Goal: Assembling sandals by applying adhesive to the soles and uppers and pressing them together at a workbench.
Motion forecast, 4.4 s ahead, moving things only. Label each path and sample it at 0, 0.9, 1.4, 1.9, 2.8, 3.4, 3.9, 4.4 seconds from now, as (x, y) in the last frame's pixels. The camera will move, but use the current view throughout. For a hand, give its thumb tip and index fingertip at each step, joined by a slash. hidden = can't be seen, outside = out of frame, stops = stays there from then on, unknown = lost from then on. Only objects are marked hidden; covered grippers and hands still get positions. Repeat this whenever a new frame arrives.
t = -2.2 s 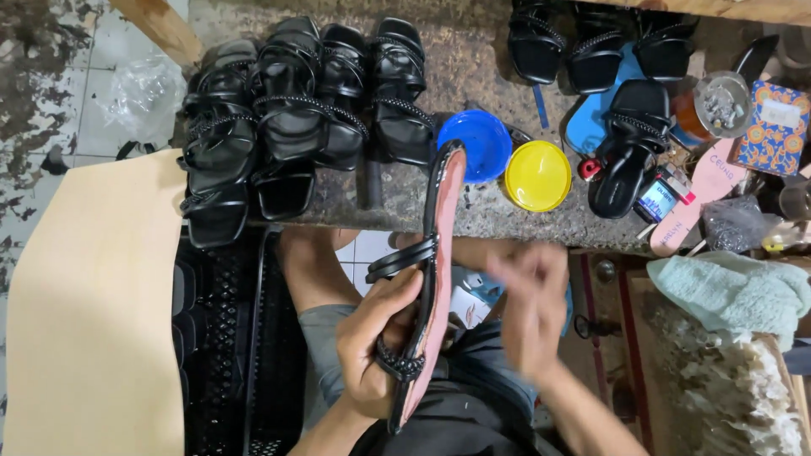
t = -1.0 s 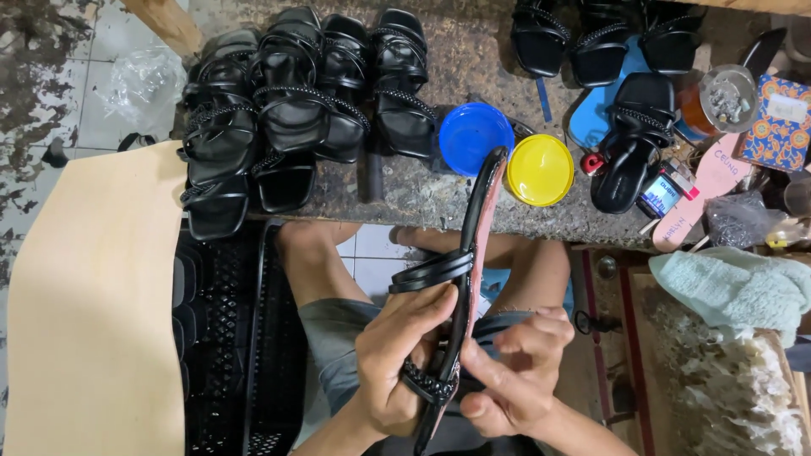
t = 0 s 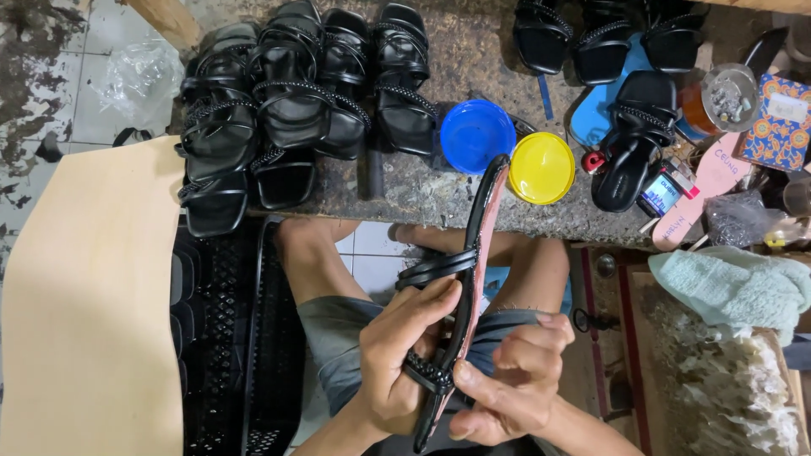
black strappy sandal with pink sole: (461, 301) (452, 301) (432, 286) (427, 269) (472, 290) (462, 293) stops
left hand: (448, 337)/(455, 288) (428, 333)/(451, 290) (433, 310)/(426, 267) (425, 285)/(419, 246) (466, 317)/(471, 273) (442, 316)/(461, 271) (445, 320)/(463, 274) (444, 321)/(467, 275)
right hand: (464, 431)/(457, 370) (471, 413)/(460, 352) (491, 201)/(497, 169) (489, 191)/(483, 179) (487, 414)/(478, 351) (475, 426)/(471, 359) (476, 440)/(458, 377) (496, 437)/(461, 383)

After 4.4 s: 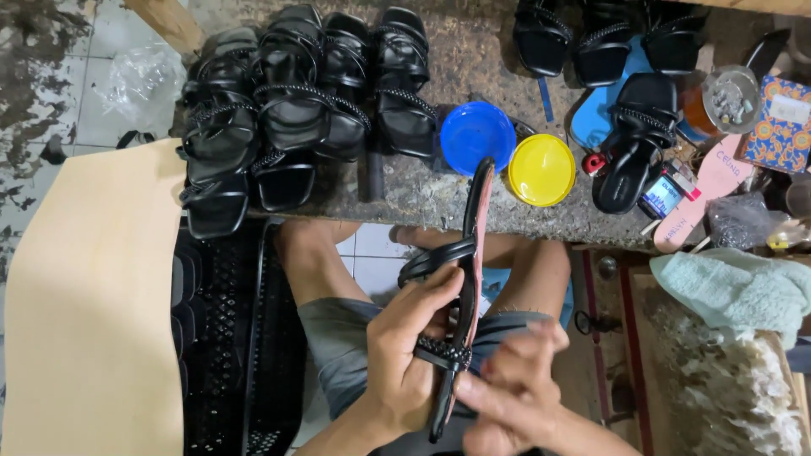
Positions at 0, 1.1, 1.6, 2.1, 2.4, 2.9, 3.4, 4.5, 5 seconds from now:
black strappy sandal with pink sole: (463, 299) (467, 296) (461, 285) (460, 285) (457, 287) (436, 287) (426, 281) (445, 282) (398, 277)
left hand: (439, 325)/(463, 279) (455, 308)/(472, 274) (455, 300)/(465, 260) (446, 292)/(462, 259) (438, 286)/(461, 262) (423, 285)/(440, 257) (412, 278)/(430, 250) (424, 280)/(448, 258) (410, 264)/(417, 237)
right hand: (490, 442)/(457, 387) (485, 449)/(455, 391) (454, 450)/(444, 379) (440, 446)/(433, 363) (429, 434)/(424, 354) (476, 239)/(478, 212) (482, 185)/(482, 187) (432, 379)/(418, 331) (463, 167)/(483, 151)

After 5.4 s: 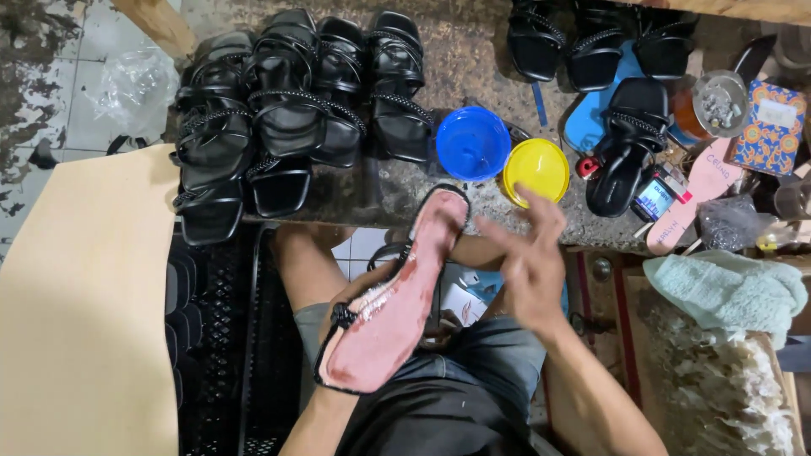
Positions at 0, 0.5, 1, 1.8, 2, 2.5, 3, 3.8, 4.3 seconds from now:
black strappy sandal with pink sole: (398, 294) (409, 319) (406, 292) (413, 315) (410, 307) (396, 267) (420, 259) (410, 252) (407, 249)
left hand: (392, 285)/(410, 280) (399, 302)/(419, 306) (395, 272)/(432, 283) (483, 252)/(457, 222) (407, 289)/(426, 300) (406, 249)/(429, 242) (402, 245)/(422, 236) (395, 231)/(431, 239) (388, 237)/(426, 238)
right hand: (510, 245)/(475, 213) (473, 298)/(463, 237) (408, 398)/(400, 340) (462, 313)/(467, 247) (453, 292)/(461, 241) (456, 172)/(475, 152) (424, 347)/(413, 278) (431, 384)/(421, 296) (427, 376)/(423, 283)

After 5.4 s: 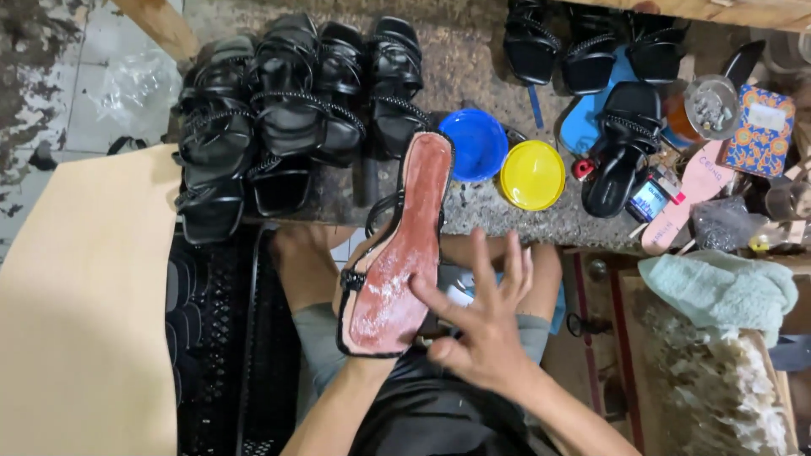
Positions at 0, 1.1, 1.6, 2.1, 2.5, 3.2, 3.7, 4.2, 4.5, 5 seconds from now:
black strappy sandal with pink sole: (402, 248) (400, 299) (383, 260) (404, 197) (309, 64) outside outside outside stops
left hand: (376, 242)/(412, 221) (332, 276)/(361, 243) (311, 283)/(325, 251) (402, 292)/(399, 275) (302, 176)/(280, 134) outside outside (253, 89)/(253, 84) (393, 255)/(396, 259) (429, 304)/(434, 303)
right hand: (425, 366)/(406, 298) (526, 244)/(513, 196) (495, 280)/(508, 211) (415, 272)/(416, 227) (380, 178)/(367, 145) (285, 146)/(279, 124) (293, 173)/(286, 153) (370, 190)/(382, 147) (398, 251)/(405, 209) (440, 289)/(440, 260)

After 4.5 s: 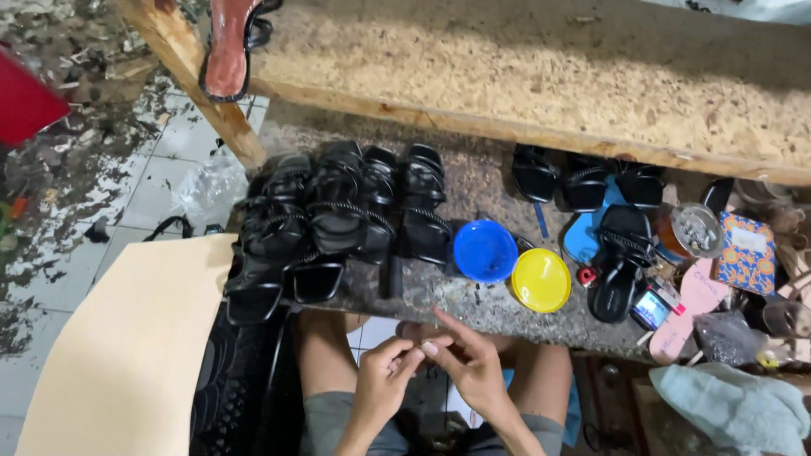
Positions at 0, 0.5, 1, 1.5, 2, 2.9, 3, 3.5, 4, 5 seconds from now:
black strappy sandal with pink sole: (585, 182) (585, 182) (585, 182) (585, 182) (585, 182) (509, 331) (478, 371) (471, 421) outside (479, 422)
left hand: (422, 351)/(424, 355) (452, 402)/(456, 401) (482, 402)/(474, 398) (478, 378)/(481, 371) (481, 374)/(483, 367) (498, 341)/(507, 328) (477, 351)/(485, 349) outside/(441, 450) (430, 441)/(470, 402) outside/(495, 380)
right hand: (427, 348)/(434, 310) (463, 387)/(463, 359) (495, 391)/(509, 351) (508, 342)/(508, 312) (577, 202)/(618, 185) (573, 418)/(609, 346) (567, 443)/(579, 366) (537, 387)/(547, 328) (492, 327)/(500, 286) outside/(512, 392)

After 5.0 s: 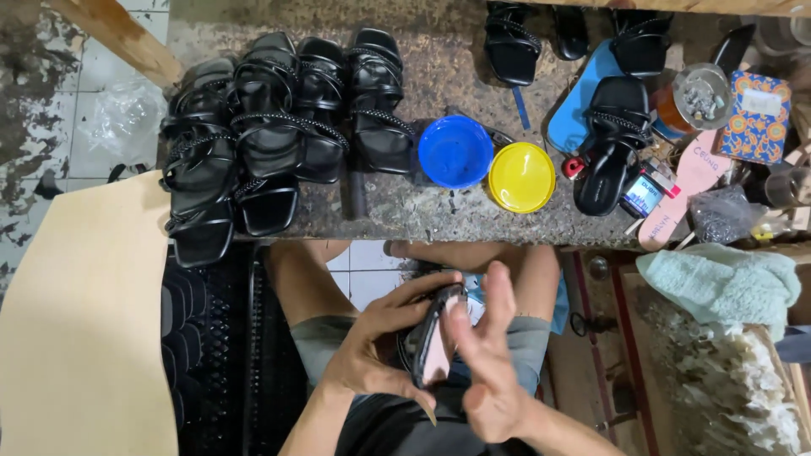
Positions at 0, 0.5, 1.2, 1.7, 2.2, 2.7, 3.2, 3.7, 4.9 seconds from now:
black strappy sandal with pink sole: (435, 339) (443, 355) (445, 370) (447, 369) (456, 366) (453, 374) (455, 378) (453, 386) (410, 364)
left hand: (426, 400)/(425, 303) (429, 398)/(439, 335) (430, 420)/(446, 348) (433, 422)/(449, 341) (440, 432)/(456, 332) (432, 442)/(458, 331) (432, 436)/(462, 334) (435, 439)/(465, 337) (396, 342)/(428, 278)
right hand: (479, 389)/(458, 309) (458, 455)/(440, 360) (472, 424)/(449, 356) (479, 442)/(458, 371) (469, 453)/(455, 387) (476, 448)/(461, 368) (473, 425)/(470, 366) (476, 434)/(476, 362) (503, 288)/(474, 260)

